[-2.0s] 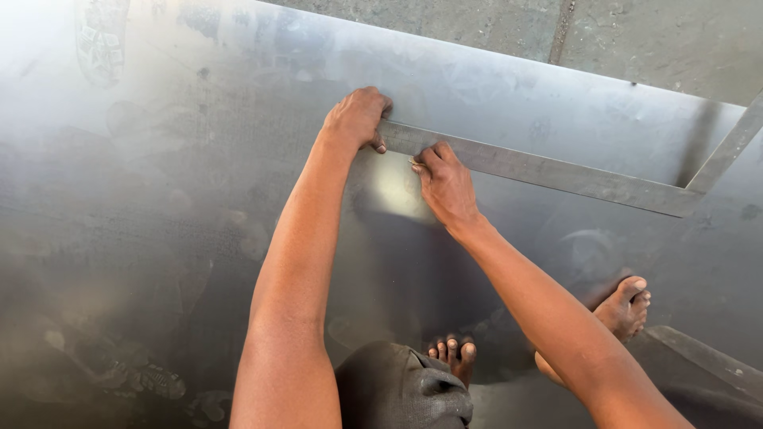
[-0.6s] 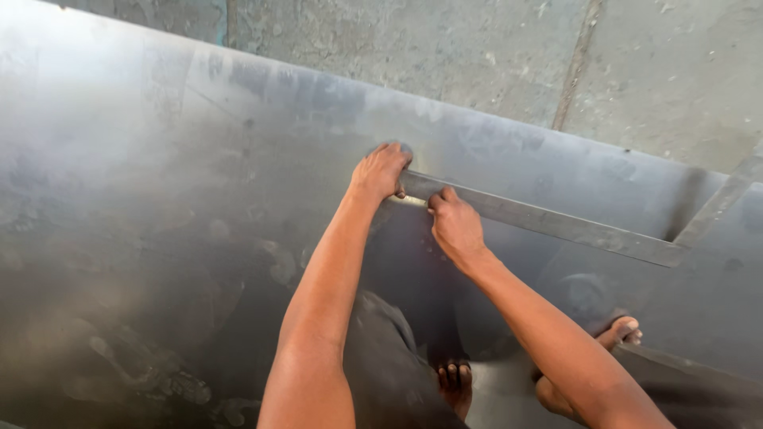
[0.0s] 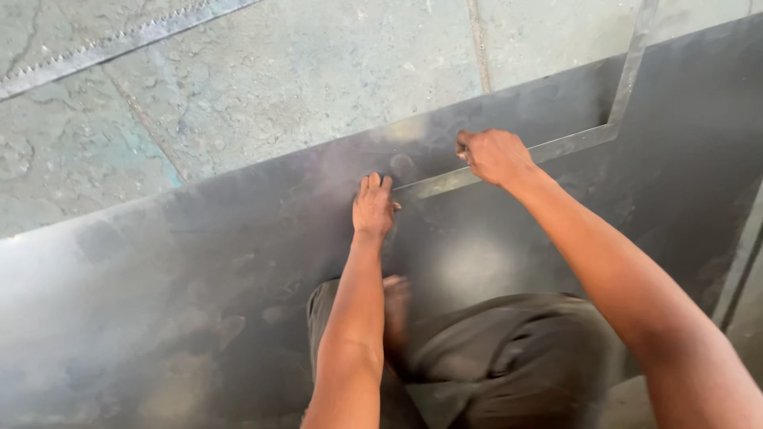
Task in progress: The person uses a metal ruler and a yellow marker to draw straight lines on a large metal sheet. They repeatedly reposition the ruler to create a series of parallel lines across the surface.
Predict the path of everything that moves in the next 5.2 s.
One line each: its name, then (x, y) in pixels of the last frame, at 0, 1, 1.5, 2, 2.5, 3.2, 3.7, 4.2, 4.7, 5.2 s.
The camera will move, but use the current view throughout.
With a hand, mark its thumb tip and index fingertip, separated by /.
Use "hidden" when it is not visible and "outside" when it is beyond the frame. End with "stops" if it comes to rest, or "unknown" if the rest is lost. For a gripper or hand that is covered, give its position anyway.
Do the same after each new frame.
L-shaped metal ruler: (534, 155) (289, 212) (286, 215) (287, 199) (312, 208) (305, 217) stops
small yellow marker: hidden hidden hidden hidden (282, 250) (254, 249) (267, 247) (265, 246) (262, 245) (267, 256)
left hand: (396, 205)/(388, 185) (162, 262)/(132, 239) (161, 265)/(133, 242) (169, 258)/(149, 231) (185, 259)/(164, 238) (192, 260)/(174, 238) stops
right hand: (468, 153)/(468, 152) (373, 211)/(385, 191) (372, 214)/(372, 213) (379, 227)/(380, 224) (280, 254)/(276, 247) (254, 253)/(252, 248) (265, 249)/(262, 245) (289, 263)/(288, 265) (264, 250)/(262, 246) (264, 260)/(262, 253)

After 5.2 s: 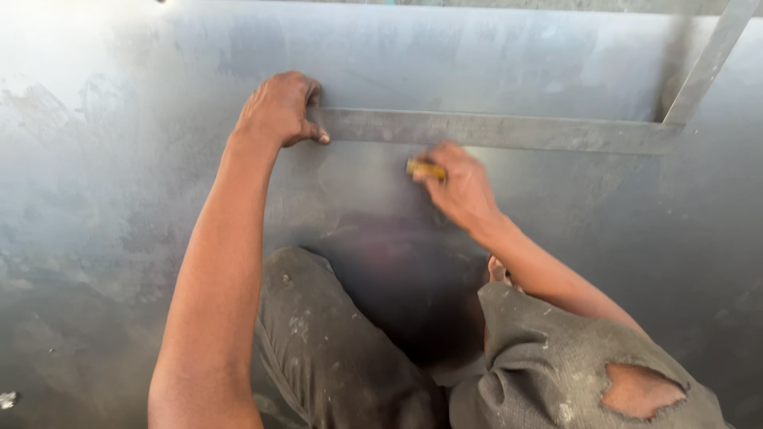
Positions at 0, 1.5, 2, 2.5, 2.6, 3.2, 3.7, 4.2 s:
small yellow marker: (427, 170) hidden (420, 155) (412, 160) (411, 165) (426, 175) (424, 148) (425, 190)
right hand: (419, 175)/(421, 164) (418, 208)/(416, 203) (419, 163)/(420, 152) (413, 167)/(411, 158) (414, 168)/(410, 159) (426, 180)/(425, 172) (422, 151)/(421, 144) (420, 199)/(416, 196)

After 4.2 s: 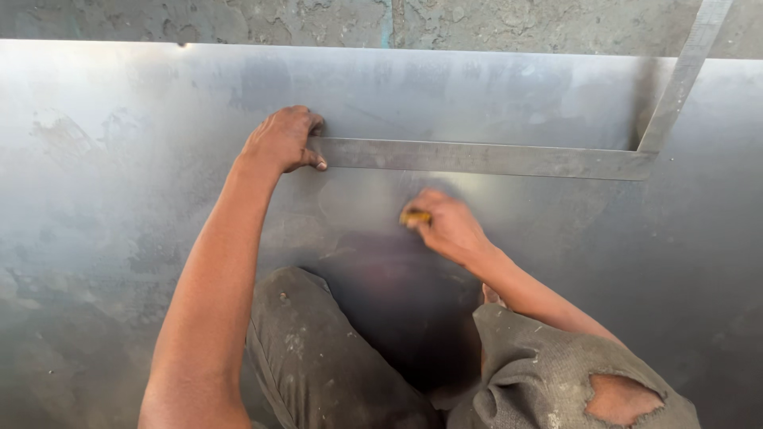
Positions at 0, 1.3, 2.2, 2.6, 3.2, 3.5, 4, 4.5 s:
small yellow marker: (416, 217) (410, 178) (413, 180) (409, 179) (410, 179) (411, 179) (405, 217) (402, 179)
right hand: (412, 225)/(407, 222) (408, 184)/(408, 175) (410, 186)/(410, 178) (407, 182)/(408, 175) (404, 234)/(403, 229) (409, 181)/(409, 175) (398, 227)/(394, 219) (400, 181)/(399, 174)

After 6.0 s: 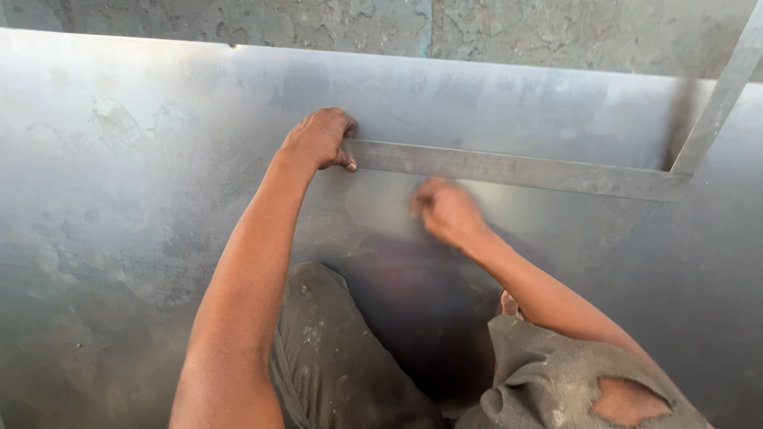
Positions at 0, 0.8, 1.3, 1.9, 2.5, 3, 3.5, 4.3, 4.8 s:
small yellow marker: hidden (431, 230) (430, 229) (414, 182) (407, 178) (411, 181) (414, 184) (405, 182) (403, 184)
right hand: (426, 206)/(415, 210) (431, 238)/(431, 229) (433, 239)/(431, 228) (409, 187)/(413, 178) (412, 183)/(414, 182) (420, 286)/(416, 278) (412, 188)/(413, 180) (409, 188)/(409, 183) (417, 193)/(407, 185)

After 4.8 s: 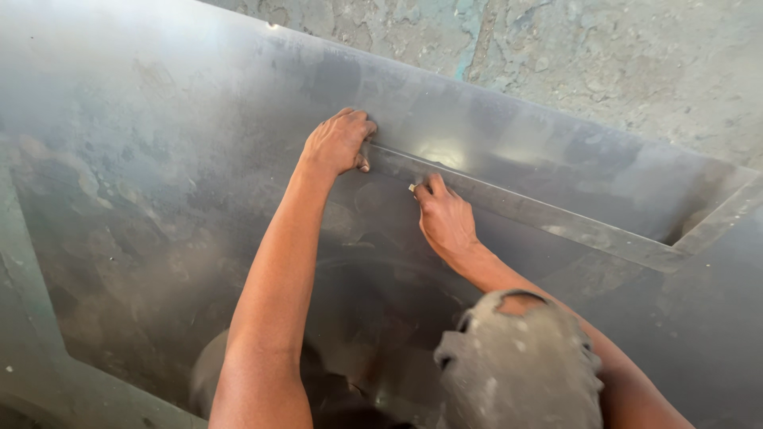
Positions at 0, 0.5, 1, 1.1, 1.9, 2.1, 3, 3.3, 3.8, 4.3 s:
L-shaped metal ruler: (519, 207) (502, 194) (276, 117) (271, 116) (299, 130) (301, 131) (305, 129) (316, 131) (315, 131) (310, 131)
small yellow marker: (414, 188) hidden hidden hidden (376, 191) (376, 192) (389, 190) (336, 175) (244, 148) (236, 128)
left hand: (363, 168)/(366, 138) (379, 166)/(383, 136) (143, 89)/(133, 48) (143, 94)/(132, 59) (172, 101)/(171, 63) (174, 101)/(167, 63) (182, 105)/(178, 69) (192, 104)/(195, 68) (181, 105)/(174, 70) (186, 106)/(182, 74)
right hand: (424, 199)/(417, 190) (480, 127)/(490, 128) (435, 143)/(456, 137) (386, 178)/(411, 165) (377, 196)/(379, 194) (376, 198)/(379, 196) (387, 195)/(392, 193) (355, 178)/(363, 178) (241, 151)/(244, 143) (239, 132)/(240, 131)

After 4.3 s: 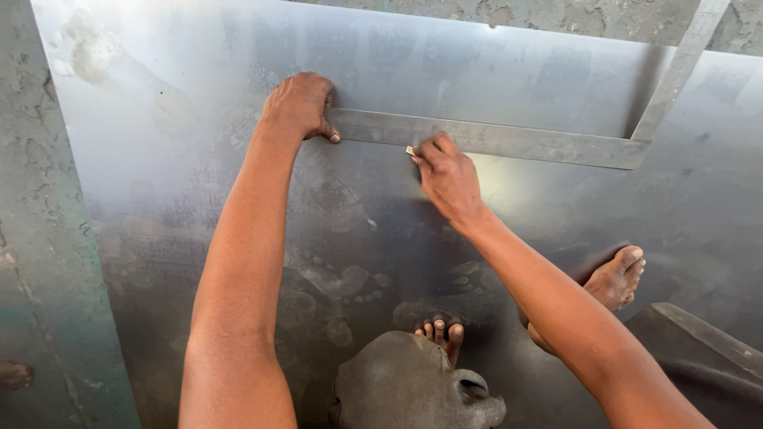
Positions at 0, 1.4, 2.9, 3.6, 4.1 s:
small yellow marker: (412, 151) (421, 169) (401, 149) (424, 170) (394, 149)
right hand: (416, 155)/(417, 154) (419, 170)/(419, 163) (405, 154)/(407, 154) (417, 171)/(418, 162) (401, 153)/(402, 152)

